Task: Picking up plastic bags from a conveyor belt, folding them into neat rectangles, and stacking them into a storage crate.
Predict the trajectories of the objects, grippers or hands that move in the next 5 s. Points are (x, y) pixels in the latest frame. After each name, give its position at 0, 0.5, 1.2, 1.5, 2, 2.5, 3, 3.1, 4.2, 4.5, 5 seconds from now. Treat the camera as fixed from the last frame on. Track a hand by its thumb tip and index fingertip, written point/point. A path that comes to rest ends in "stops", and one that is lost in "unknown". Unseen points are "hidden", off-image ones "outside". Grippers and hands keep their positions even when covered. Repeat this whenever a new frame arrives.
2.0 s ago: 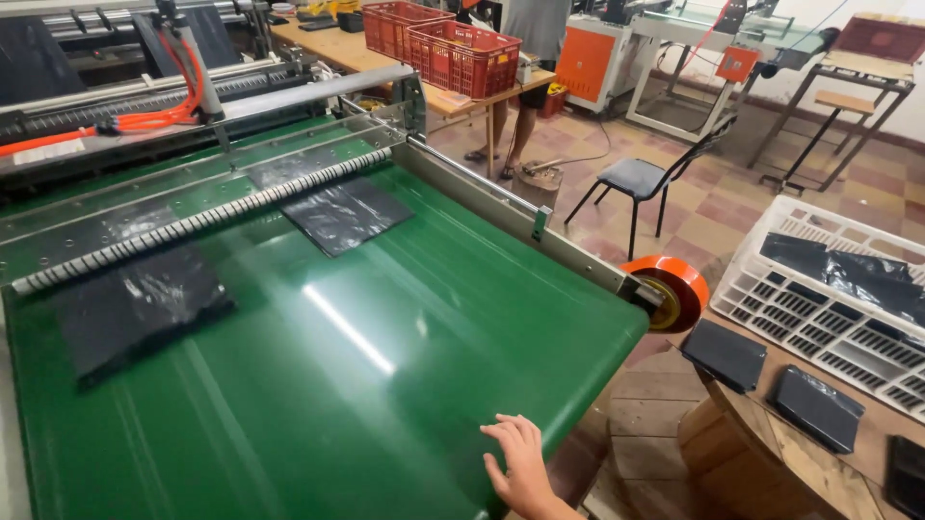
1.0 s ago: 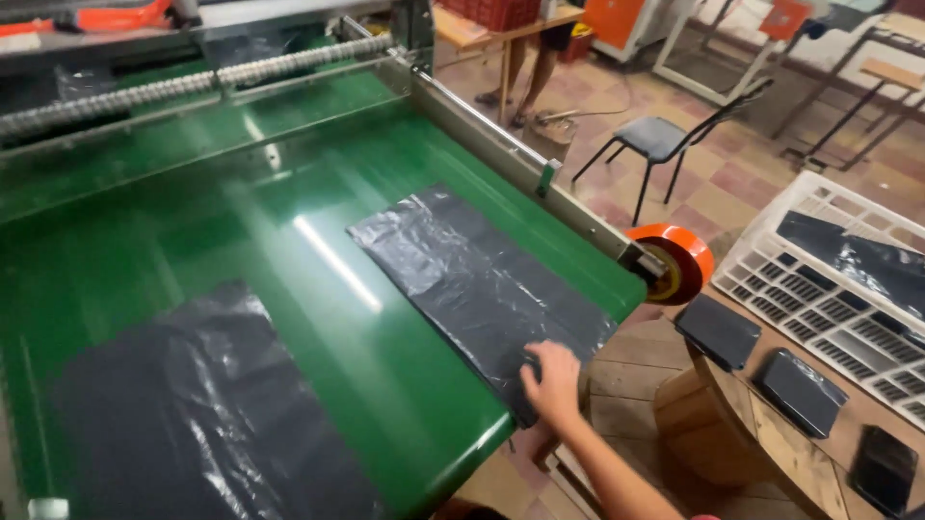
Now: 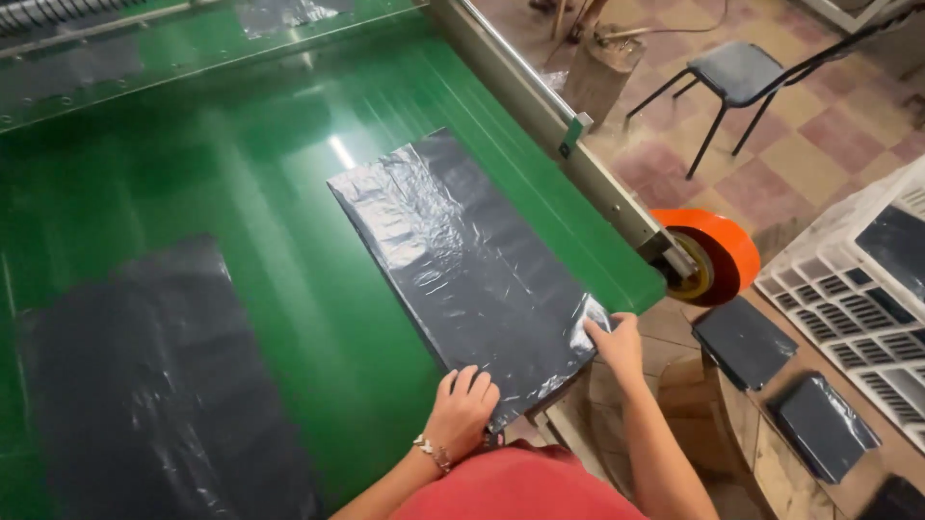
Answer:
black plastic bag: (465, 272) (480, 278) (446, 269) (445, 265) (455, 277) (464, 291) (462, 301) (457, 301) (489, 302) stops
black plastic bag: (159, 397) (159, 397) (159, 397) (159, 397) (159, 397) (159, 397) (159, 397) (159, 397) (159, 397) (168, 437) (160, 433)
left hand: (484, 402)/(489, 396) (484, 391)/(476, 388) (366, 253)/(356, 258) (400, 242)/(382, 236) (344, 279)/(394, 273) (414, 301)/(389, 282) (436, 355)/(402, 311) (422, 349)/(414, 346) (451, 388)/(412, 356) outside outside
right hand: (584, 324)/(614, 320) (617, 296)/(596, 301) (464, 199)/(470, 173) (460, 207)/(462, 187) (518, 259)/(513, 252) (512, 299)/(502, 280) (498, 284)/(503, 240) (477, 301)/(470, 264) (497, 370)/(493, 351) outside outside

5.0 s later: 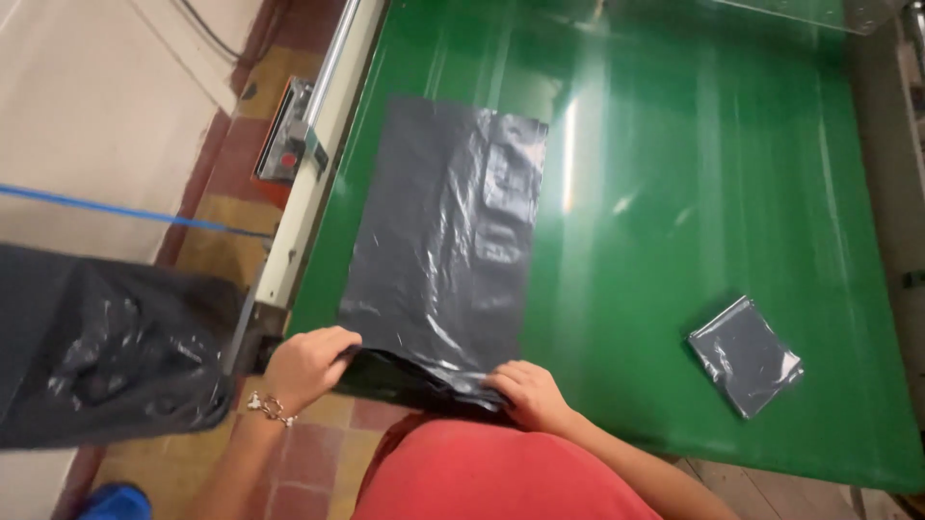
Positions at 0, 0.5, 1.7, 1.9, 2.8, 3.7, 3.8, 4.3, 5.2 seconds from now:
black plastic bag: (445, 253) (452, 217) (447, 215) (444, 222) (444, 225) (476, 261) (480, 261) (645, 316) (642, 311)
left hand: (343, 359)/(359, 341) (376, 220)/(383, 209) (366, 123)/(425, 142) (355, 141)/(390, 161) (392, 242)/(389, 239) (471, 231)/(458, 223) (481, 236)/(475, 230) (676, 303)/(662, 291) (722, 326)/(707, 302)
right hand: (483, 404)/(483, 386) (514, 278)/(520, 261) (507, 199)/(503, 193) (511, 239)/(499, 228) (439, 250)/(440, 201) (519, 293)/(517, 286) (524, 304)/(530, 292) (720, 366)/(769, 356) (773, 386)/(842, 369)

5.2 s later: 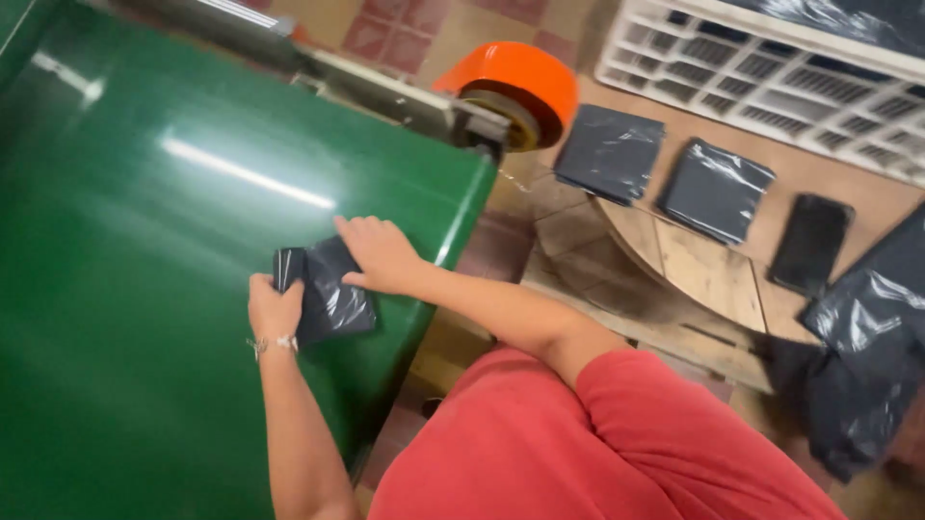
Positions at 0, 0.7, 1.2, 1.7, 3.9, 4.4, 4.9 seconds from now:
black plastic bag: (327, 289) (739, 168) (753, 173) (763, 160) hidden hidden hidden
left hand: (302, 281)/(278, 283) (416, 281)/(399, 254) (409, 302)/(395, 280) (401, 307)/(382, 283) unknown
right hand: (346, 283)/(338, 219) (721, 185)/(738, 181) (753, 192)/(760, 189) (661, 210)/(702, 160) unknown

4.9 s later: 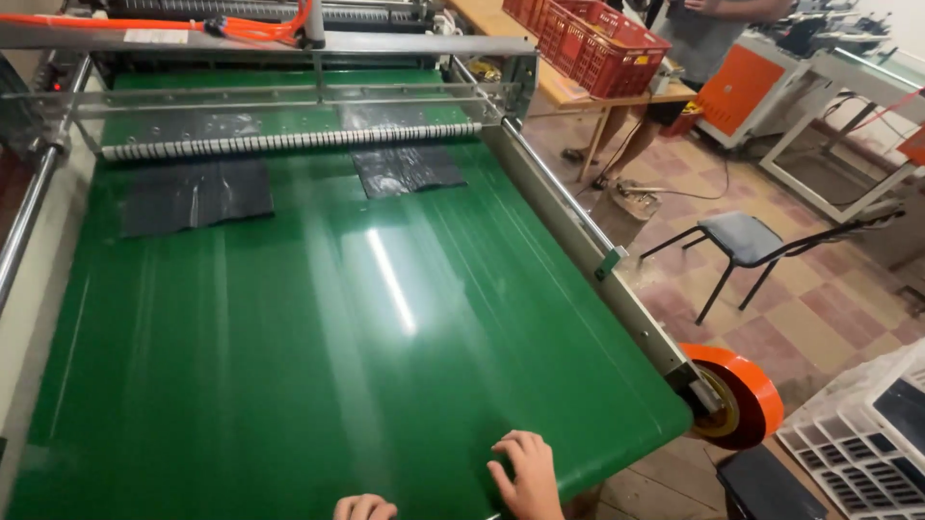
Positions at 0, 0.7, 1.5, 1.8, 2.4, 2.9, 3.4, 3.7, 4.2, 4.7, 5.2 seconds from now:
black plastic bag: (400, 152) (400, 152) (493, 333) (495, 335) (482, 356) (466, 348) (467, 336) (472, 353) (486, 362) (476, 373) (501, 404)
left hand: (387, 516)/(394, 519) outside/(509, 481) (540, 500)/(506, 471) (482, 468)/(487, 465) (431, 327)/(420, 323) (401, 300)/(386, 296) (460, 319)/(460, 325) (376, 329)/(421, 331) (430, 365)/(417, 343) (453, 427)/(430, 373) (503, 424)/(498, 440)
right hand: (489, 464)/(496, 451) (579, 406)/(596, 387) (583, 395)/(593, 396) (599, 390)/(591, 377) (548, 322)/(554, 317) (507, 288)/(513, 283) (495, 282)/(497, 277) (539, 341)/(539, 337) (536, 372)/(528, 359) (510, 364)/(523, 325) (501, 471)/(482, 456)

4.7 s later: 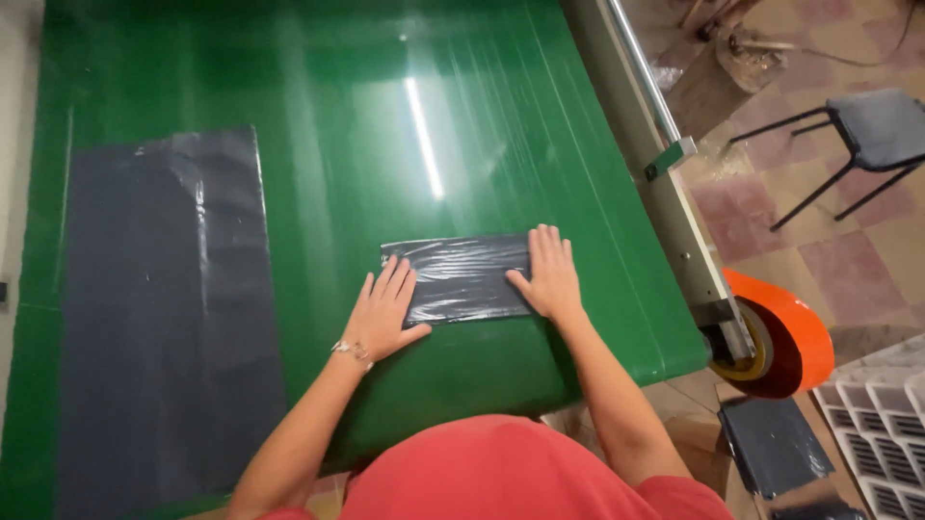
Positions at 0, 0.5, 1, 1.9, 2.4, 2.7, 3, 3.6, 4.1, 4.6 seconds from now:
black plastic bag: (465, 279) (481, 319) (508, 296) (488, 307) stops
black plastic bag: (171, 318) (171, 318) (171, 318) (196, 289) (191, 292) (195, 300) (199, 314) (233, 315) (252, 302) (226, 299)
left hand: (432, 331)/(414, 272) (481, 341)/(474, 353) (474, 284)/(458, 282) (242, 465)/(213, 446) (212, 472)/(189, 442) (136, 508)/(85, 470) outside/(51, 494) (36, 293)/(32, 282) (117, 261)/(71, 236) (118, 316)/(142, 291)
right hand: (508, 273)/(532, 231) (473, 383)/(455, 366) (540, 319)/(526, 313) (254, 455)/(220, 426) (220, 413)/(204, 424) (220, 416)/(198, 431) (216, 419)/(198, 427) (259, 272)/(247, 265) (237, 225)/(249, 193) (203, 212)/(199, 200)

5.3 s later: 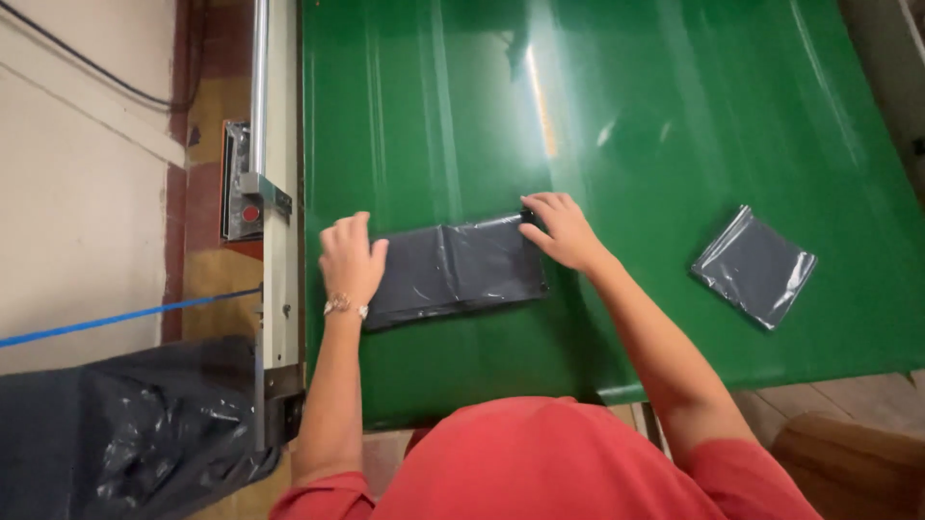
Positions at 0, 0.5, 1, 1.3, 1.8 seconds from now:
black plastic bag: (452, 269) (449, 269) (465, 286) (475, 260) (642, 284)
left hand: (383, 243)/(366, 215) (407, 337)/(394, 290) (437, 266)/(449, 303) (458, 243)/(428, 243) (615, 253)/(598, 240)
right hand: (522, 226)/(522, 204) (461, 283)/(447, 259) (475, 337)/(467, 329) (499, 262)/(490, 264) (673, 297)/(696, 288)

